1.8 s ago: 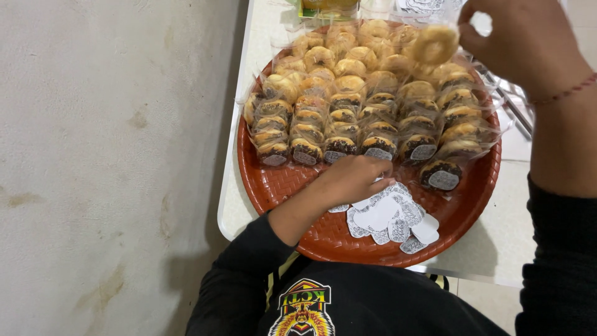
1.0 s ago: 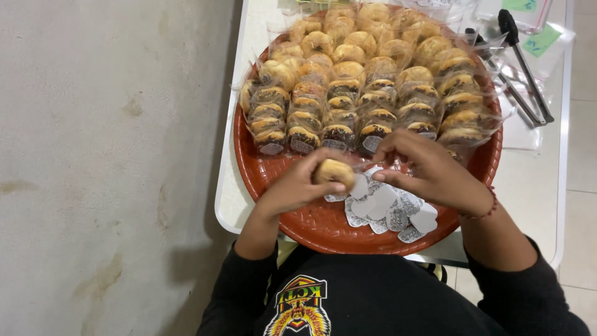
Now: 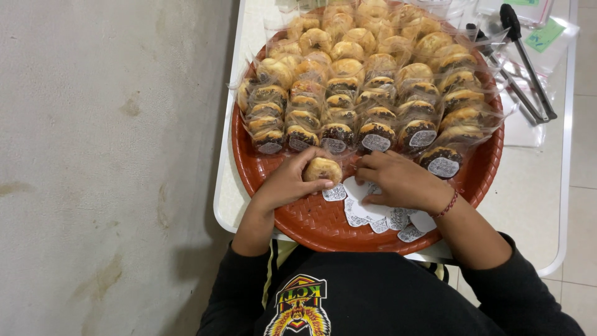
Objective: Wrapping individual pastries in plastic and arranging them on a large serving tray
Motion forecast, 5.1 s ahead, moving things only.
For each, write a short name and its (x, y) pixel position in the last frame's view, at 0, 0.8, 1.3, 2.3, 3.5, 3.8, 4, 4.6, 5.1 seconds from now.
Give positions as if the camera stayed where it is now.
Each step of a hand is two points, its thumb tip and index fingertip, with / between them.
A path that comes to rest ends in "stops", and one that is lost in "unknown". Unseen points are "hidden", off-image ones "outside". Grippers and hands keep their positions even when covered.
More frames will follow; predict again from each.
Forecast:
plain golden doughnut in clear wrapper: (323, 172) (322, 172) (323, 173) (323, 172) (334, 182) (335, 180) (335, 176) stops
white printed label sticker: hidden (367, 169) (377, 177) hidden (355, 176) (346, 182) (345, 175) (339, 174) (336, 178)
left hand: (331, 184)/(331, 159) (333, 184)/(332, 159) (333, 187)/(333, 161) (334, 184)/(334, 158) (336, 195)/(344, 160) (334, 195)/(340, 160) (334, 191)/(338, 159) (333, 186)/(335, 151) (332, 182)/(335, 149)
right hand: (365, 201)/(359, 182) (375, 173)/(357, 157) (387, 160)/(358, 164) (362, 179)/(352, 176) (365, 175)/(362, 168) (364, 170)/(357, 169) (370, 158)/(358, 164) (367, 163)/(355, 174) (359, 182)/(358, 144)

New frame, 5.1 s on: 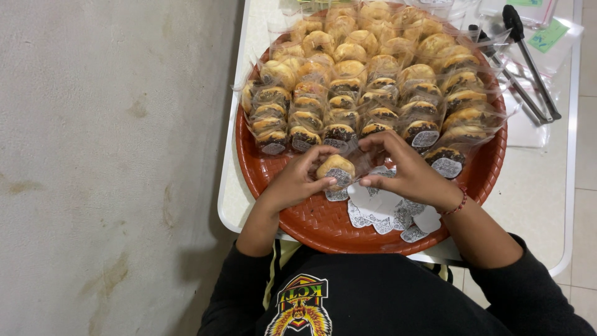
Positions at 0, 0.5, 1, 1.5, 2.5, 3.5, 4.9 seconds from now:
plain golden doughnut in clear wrapper: (336, 172) (351, 177) (467, 12) (427, 37) (414, 63) stops
white printed label sticker: (339, 178) (352, 185) (457, 23) hidden hidden hidden hidden
wrapped chocolate doughnut with label: (447, 163) (447, 163) (447, 163) (447, 163) (447, 163) (447, 163) (428, 148)
left hand: (334, 182)/(337, 149) (346, 196)/(350, 159) (411, 210)/(420, 184) (417, 188)/(428, 166) (416, 185)/(427, 159) (422, 190)/(426, 171) (413, 180)/(414, 163)
right hand: (361, 182)/(360, 144) (361, 186)/(354, 165) (478, 16)/outside (456, 35)/(455, 41) (427, 56)/(429, 66) (522, 72)/(525, 67) (437, 167)/(457, 157)

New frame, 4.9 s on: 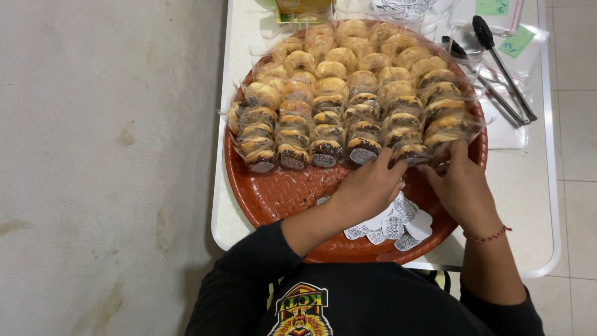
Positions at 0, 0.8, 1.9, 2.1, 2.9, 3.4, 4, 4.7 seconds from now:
plain golden doughnut in clear wrapper: (429, 69) (429, 69) (464, 58) (474, 55) (335, 196) (319, 171) (318, 167) (321, 176)
white printed label sticker: hidden hidden hidden hidden hidden hidden (348, 198) (362, 172)
left hand: (401, 185)/(401, 168) (404, 188)/(400, 174) (409, 192)/(404, 178) (408, 192)/(403, 178) (341, 212)/(345, 183) (325, 189)/(324, 164) (324, 181)/(321, 161) (328, 193)/(327, 172)
right hand: (424, 171)/(442, 160) (463, 37)/(458, 29) unknown

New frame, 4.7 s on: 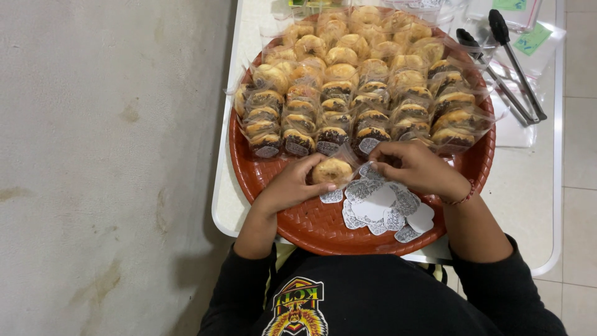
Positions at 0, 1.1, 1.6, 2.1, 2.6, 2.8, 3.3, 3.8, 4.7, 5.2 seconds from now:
plain golden doughnut in clear wrapper: (332, 173) (336, 184) stops
white printed label sticker: (369, 171) (352, 180) (349, 177) (347, 180) (345, 184) (343, 185) (342, 185) (341, 185) (339, 185) (340, 191)
right hand: (373, 167)/(373, 169) (370, 176)/(363, 173) (372, 158)/(357, 168) (368, 166)/(357, 175) (364, 171)/(369, 191) (366, 176)/(357, 186) (366, 177)/(358, 183) (365, 182)/(353, 186) (366, 182)/(361, 188) (363, 191)/(363, 166)

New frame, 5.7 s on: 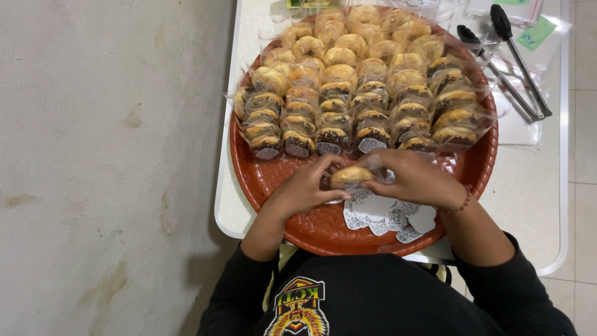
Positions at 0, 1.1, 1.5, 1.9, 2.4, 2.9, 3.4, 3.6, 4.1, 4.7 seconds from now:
plain golden doughnut in clear wrapper: (352, 177) (475, 16) (480, 26) (477, 24) (485, 28) (455, 36) (451, 43) (443, 45) (425, 48) (425, 48)
white printed label sticker: (352, 186) (474, 26) (479, 36) (477, 31) (485, 36) hidden hidden hidden hidden hidden
left hand: (349, 201)/(346, 168) (439, 48)/(456, 43) (447, 68)/(450, 71) (445, 77)/(453, 82) (442, 86)/(458, 83) (439, 81)/(455, 85) (440, 81)/(456, 83) (435, 69)/(465, 62) (416, 177)/(427, 163) (406, 180)/(423, 155)
right hand: (365, 188)/(363, 173) (486, 25)/(489, 15) (494, 28)/(499, 10) (499, 23)/(499, 15) (502, 22)/(503, 11) (468, 33)/(467, 27) (468, 47)/(459, 45) (473, 43)/(466, 41) (514, 51)/(520, 38) (446, 164)/(438, 155)

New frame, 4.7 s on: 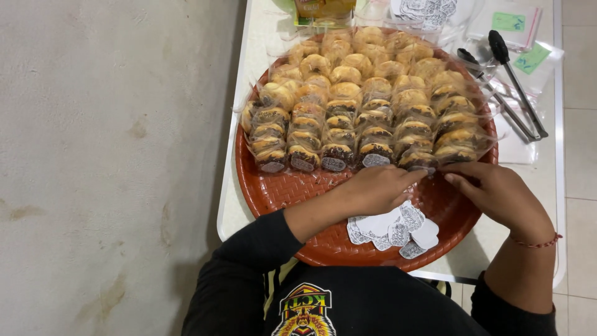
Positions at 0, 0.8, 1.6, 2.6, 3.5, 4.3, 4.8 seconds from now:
plain golden doughnut in clear wrapper: (285, 74) (285, 74) (285, 74) (285, 74) (285, 74) (290, 72) (286, 44)
left hand: (410, 195)/(427, 172) (409, 194)/(419, 182) (417, 194)/(429, 184) (405, 186)/(407, 185) (403, 176)/(407, 170) (304, 100)/(290, 98) (297, 95)/(290, 103)
right hand: (450, 180)/(441, 171) (459, 197)/(460, 198) (301, 61)/(300, 58) (289, 68)/(294, 71) (298, 48)/(300, 53) (301, 48)/(303, 57) (300, 31)/(299, 36)

